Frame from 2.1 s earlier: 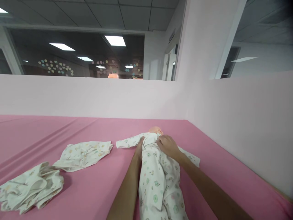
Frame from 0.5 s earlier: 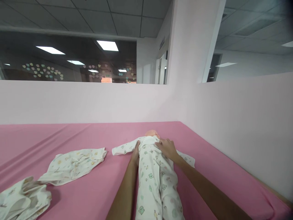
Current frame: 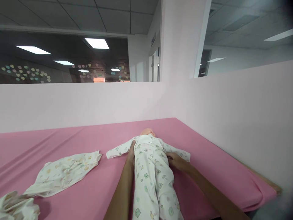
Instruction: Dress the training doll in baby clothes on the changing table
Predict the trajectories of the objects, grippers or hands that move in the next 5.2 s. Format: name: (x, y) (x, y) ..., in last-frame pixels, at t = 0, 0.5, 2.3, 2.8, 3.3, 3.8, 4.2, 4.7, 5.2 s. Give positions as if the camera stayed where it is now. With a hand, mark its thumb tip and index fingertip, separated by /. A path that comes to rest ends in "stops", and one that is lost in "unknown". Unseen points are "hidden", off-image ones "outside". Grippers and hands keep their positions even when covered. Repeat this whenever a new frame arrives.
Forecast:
green-print baby shirt: (147, 140) (147, 140) (147, 141) (148, 143) (147, 144) (146, 145) (147, 145) (148, 145) (148, 149)
green-print baby pants: (154, 182) (157, 178) (170, 191) stops
right hand: (167, 161)/(166, 162) (163, 155)/(160, 154) (162, 146)/(160, 145) (170, 148)/(168, 150) (170, 156)/(170, 159) (167, 160)/(168, 166) (167, 156)/(163, 152) (158, 147)/(158, 152) (168, 162)/(164, 162)

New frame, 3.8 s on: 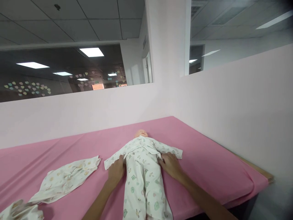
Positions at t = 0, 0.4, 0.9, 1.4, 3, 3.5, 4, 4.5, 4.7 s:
green-print baby shirt: (142, 146) (142, 146) (142, 146) (142, 150) (143, 153) (143, 152) (141, 153) stops
left hand: (121, 165)/(123, 163) (123, 156)/(124, 153) (133, 150)/(132, 150) (127, 166)/(130, 164) (124, 169)/(126, 167) (138, 168)/(143, 170) (141, 168)/(146, 170) (139, 162)/(141, 160) (137, 142)/(137, 140)
right hand: (162, 159)/(163, 164) (161, 154)/(157, 152) (151, 147)/(150, 151) (162, 160)/(158, 161) (161, 162)/(157, 157) (149, 165)/(148, 171) (139, 139)/(139, 138) unknown

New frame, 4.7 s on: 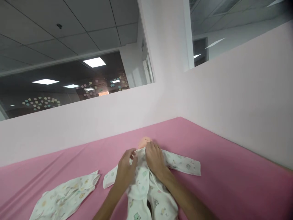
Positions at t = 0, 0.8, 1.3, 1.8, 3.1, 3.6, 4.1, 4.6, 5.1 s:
green-print baby shirt: (144, 169) (145, 175) (146, 174) (147, 174) (146, 168) (158, 161) (165, 163) (159, 163) (129, 181)
left hand: (138, 157)/(138, 153) (140, 157)/(141, 156) (139, 161)/(142, 160) (139, 161)/(141, 160) (144, 176)/(147, 170) (112, 162)/(115, 164) (113, 168)/(114, 164) (121, 173)/(120, 174) (110, 178)/(109, 183)
right hand: (151, 150)/(147, 149) (146, 156)/(147, 156) (153, 156)/(152, 159) (149, 152)/(152, 154) (150, 168)/(150, 171) (172, 153)/(174, 157) (171, 153)/(170, 154) (128, 173)/(125, 164) (133, 164)/(130, 159)

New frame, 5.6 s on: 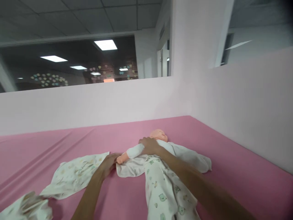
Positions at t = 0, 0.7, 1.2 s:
green-print baby shirt: (167, 154) (185, 156) (191, 156)
left hand: (122, 155)/(123, 158) (177, 148)/(177, 150) (176, 152)/(179, 148)
right hand: (141, 153)/(139, 146) (208, 159)/(210, 164) (228, 148)/(228, 153)

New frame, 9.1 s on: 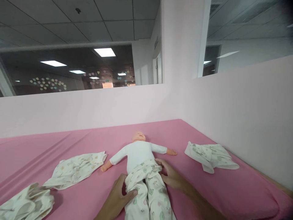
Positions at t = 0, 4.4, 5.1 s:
green-print baby pants: (147, 191) (145, 192) outside
left hand: (137, 189)/(133, 184) (133, 181)/(125, 175) (139, 191)/(137, 162)
right hand: (159, 174)/(155, 160) (174, 171)/(178, 170) (192, 219)/(166, 174)

